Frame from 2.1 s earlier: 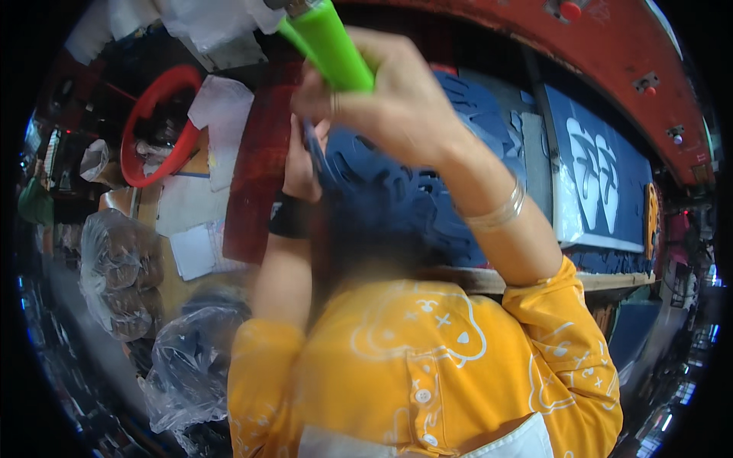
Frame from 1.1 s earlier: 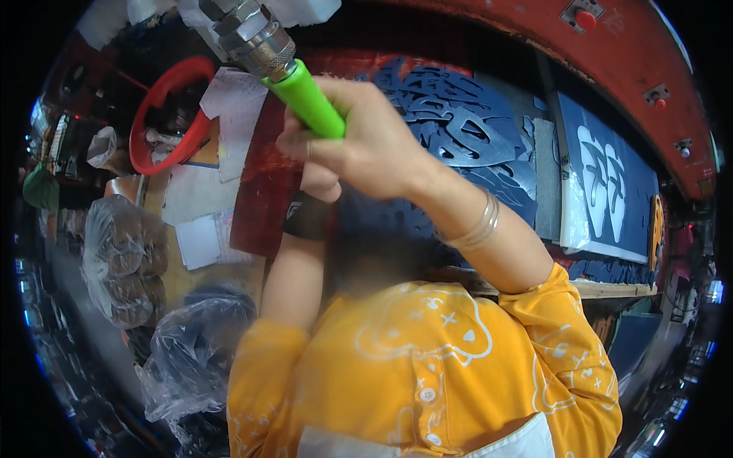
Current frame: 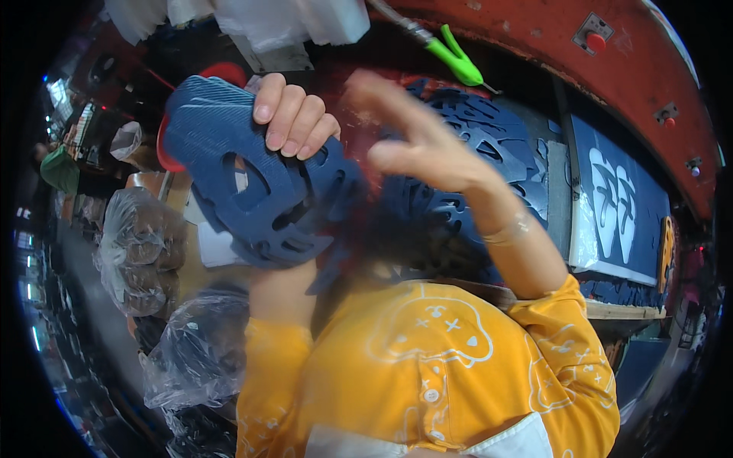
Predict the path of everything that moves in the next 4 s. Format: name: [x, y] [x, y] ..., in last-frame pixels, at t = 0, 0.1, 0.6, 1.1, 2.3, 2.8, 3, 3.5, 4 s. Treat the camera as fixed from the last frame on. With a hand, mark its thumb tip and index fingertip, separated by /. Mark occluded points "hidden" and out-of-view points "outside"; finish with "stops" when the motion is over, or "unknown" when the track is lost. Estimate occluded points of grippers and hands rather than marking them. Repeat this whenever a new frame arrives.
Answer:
thin stack of blue cut-out shoe uppers: [266, 183] [243, 190] [297, 182] [306, 185] [286, 187] [296, 201] [300, 199] [303, 181] [305, 186]
left hand: [243, 151]/[256, 120] [213, 166]/[225, 131] [270, 218]/[265, 170] [287, 207]/[274, 183] [268, 176]/[286, 179] [269, 172]/[281, 175] [284, 210]/[287, 187] [280, 214]/[264, 183] [288, 209]/[276, 191]
right hand: [367, 164]/[359, 84] [339, 196]/[310, 178] [335, 173]/[332, 156] [341, 192]/[324, 147] [316, 191]/[301, 183] [329, 201]/[314, 196] [336, 174]/[297, 126] [340, 174]/[323, 140] [342, 182]/[317, 153]

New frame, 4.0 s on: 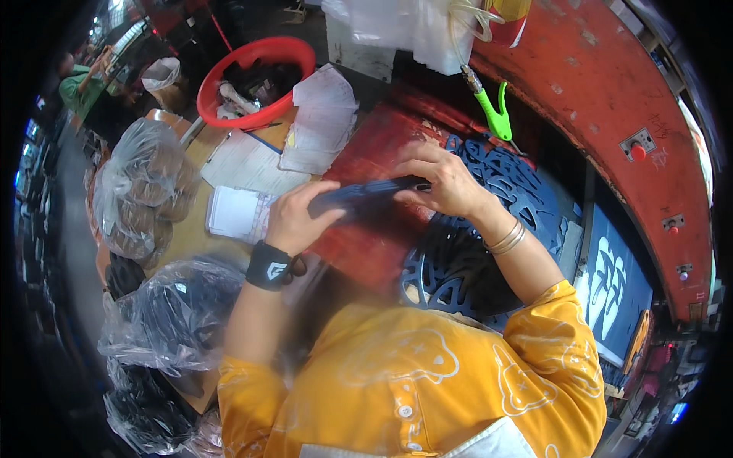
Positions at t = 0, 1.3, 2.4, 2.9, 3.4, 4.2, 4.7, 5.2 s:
green air blow gun: [495, 119] [495, 119] [495, 119] [495, 119] [495, 119] [495, 119] [490, 113] [606, 162]
thin stack of blue cut-out shoe uppers: [366, 192] [220, 341] [220, 297] [227, 287] [209, 279] [193, 280] [216, 286] hidden
clear plastic bag: [178, 315] [203, 310] [222, 306] [216, 304] [216, 294] [203, 279] [203, 279] hidden
left hand: [341, 208]/[335, 187] [268, 299]/[242, 289] [323, 301]/[312, 282] [271, 311]/[270, 300] [168, 266]/[169, 260] [158, 271]/[139, 254] [295, 215]/[293, 192] [507, 196]/[526, 193]
right hand: [401, 201]/[390, 167] [197, 332]/[206, 338] [217, 275]/[218, 276] [229, 265]/[230, 261] [232, 269]/[235, 255] [217, 293]/[209, 268] [482, 129]/[506, 97] [591, 170]/[591, 165]

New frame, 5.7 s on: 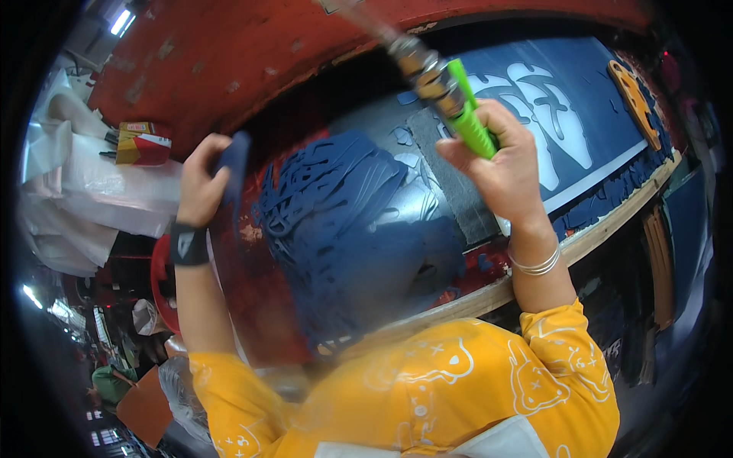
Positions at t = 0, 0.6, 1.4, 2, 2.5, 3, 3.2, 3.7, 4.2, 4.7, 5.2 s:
green air blow gun: [474, 131] [472, 159] [471, 161] [465, 158] [467, 162] [478, 170] [471, 176] [468, 174] [458, 174] [553, 91] [438, 179]
thick stack of blue cut-out shoe uppers: [236, 177] [296, 175] [271, 191] [186, 223] [314, 205] [188, 238] [279, 186] [261, 199] [300, 198] [250, 201] [311, 245]
left hand: [223, 168]/[233, 145] [298, 164]/[305, 151] [255, 170]/[261, 150] [210, 171]/[216, 153] [294, 189]/[305, 159] [183, 197]/[176, 176] [269, 158]/[275, 143] [257, 166]/[264, 144] [303, 160]/[314, 142] [170, 185]/[164, 154] [293, 206]/[275, 184]
right hand: [435, 150]/[460, 142] [439, 168]/[464, 149] [441, 172]/[464, 152] [435, 178]/[459, 154] [437, 176]/[460, 154] [437, 181]/[460, 158] [434, 182]/[458, 159] [434, 180]/[455, 155] [432, 182]/[453, 159] [516, 99]/[502, 61] [257, 350]/[247, 327]

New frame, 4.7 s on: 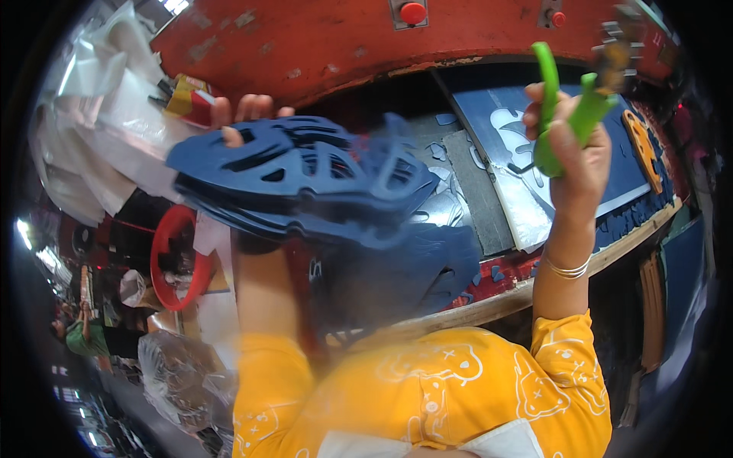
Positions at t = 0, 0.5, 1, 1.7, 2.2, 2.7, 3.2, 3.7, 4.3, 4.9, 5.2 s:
green air blow gun: [573, 128] [482, 179] [458, 182] [423, 104] [529, 114] [308, 137] stops
thick stack of blue cut-out shoe uppers: [298, 177] [336, 237] [339, 239] [306, 211] [227, 265] [228, 235] [182, 263] [206, 243] [253, 270] [251, 276] [254, 283]
left hand: [222, 143]/[225, 111] [327, 196]/[313, 173] [328, 191]/[304, 174] [288, 173]/[268, 161] [196, 218]/[195, 176] [199, 207]/[188, 196] [179, 247]/[167, 232] [207, 269]/[192, 246] [249, 308]/[229, 286] [252, 302]/[225, 282] [258, 305]/[229, 282]
right hand: [552, 122]/[544, 95] [332, 283]/[324, 260] [325, 260]/[329, 236] [240, 224]/[254, 188] [286, 112]/[270, 79] [255, 226]/[243, 188] [240, 238]/[215, 207] [234, 256]/[223, 226] [290, 253]/[260, 229] [272, 277]/[246, 225] [276, 284]/[241, 241]

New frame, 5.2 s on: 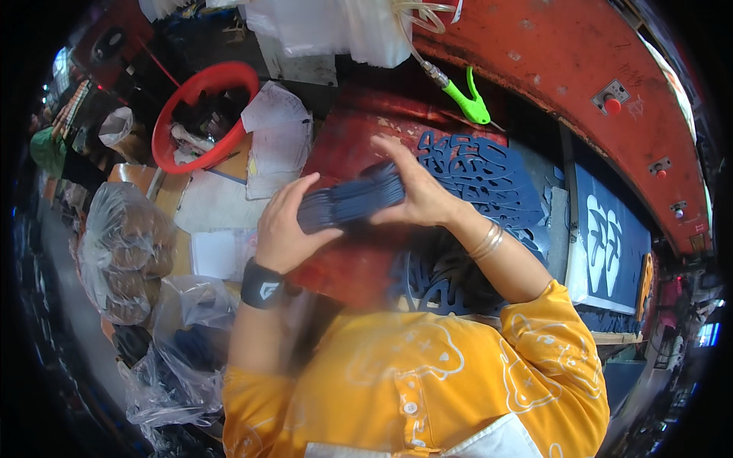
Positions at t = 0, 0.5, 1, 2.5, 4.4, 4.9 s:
left hand: [328, 225]/[314, 179] [336, 220]/[322, 178] [348, 227]/[321, 181] [312, 191]/[324, 188] [313, 239]/[293, 201] [321, 237]/[306, 206]
right hand: [379, 215]/[375, 147] [375, 204]/[360, 178] [379, 204]/[360, 188] [359, 216]/[340, 187] [389, 222]/[381, 160] [383, 222]/[377, 180]

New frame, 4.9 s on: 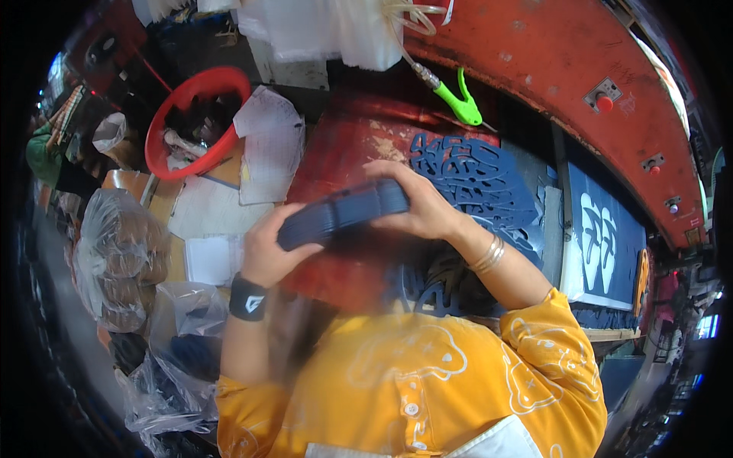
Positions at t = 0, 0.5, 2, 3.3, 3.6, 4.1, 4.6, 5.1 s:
thick stack of blue cut-out shoe uppers: [342, 212] [321, 241] [229, 336] [220, 340] [222, 342] [219, 333] [218, 330] [209, 330]
clear plastic bag: [189, 338] [189, 338] [213, 349] [224, 347] [225, 347] [223, 340] [234, 337] [227, 330]
left hand: [315, 241]/[299, 210] [322, 260]/[305, 231] [235, 377]/[228, 369] [262, 359]/[243, 340] [258, 359]/[244, 349] [260, 362]/[244, 350] [261, 356]/[246, 343] [253, 357]/[234, 343]
right hand: [376, 225]/[370, 183] [354, 249]/[312, 214] [219, 323]/[223, 325] [277, 341]/[276, 327] [295, 340]/[297, 336] [288, 333]/[287, 326] [275, 346]/[277, 337] [246, 327]/[240, 308]

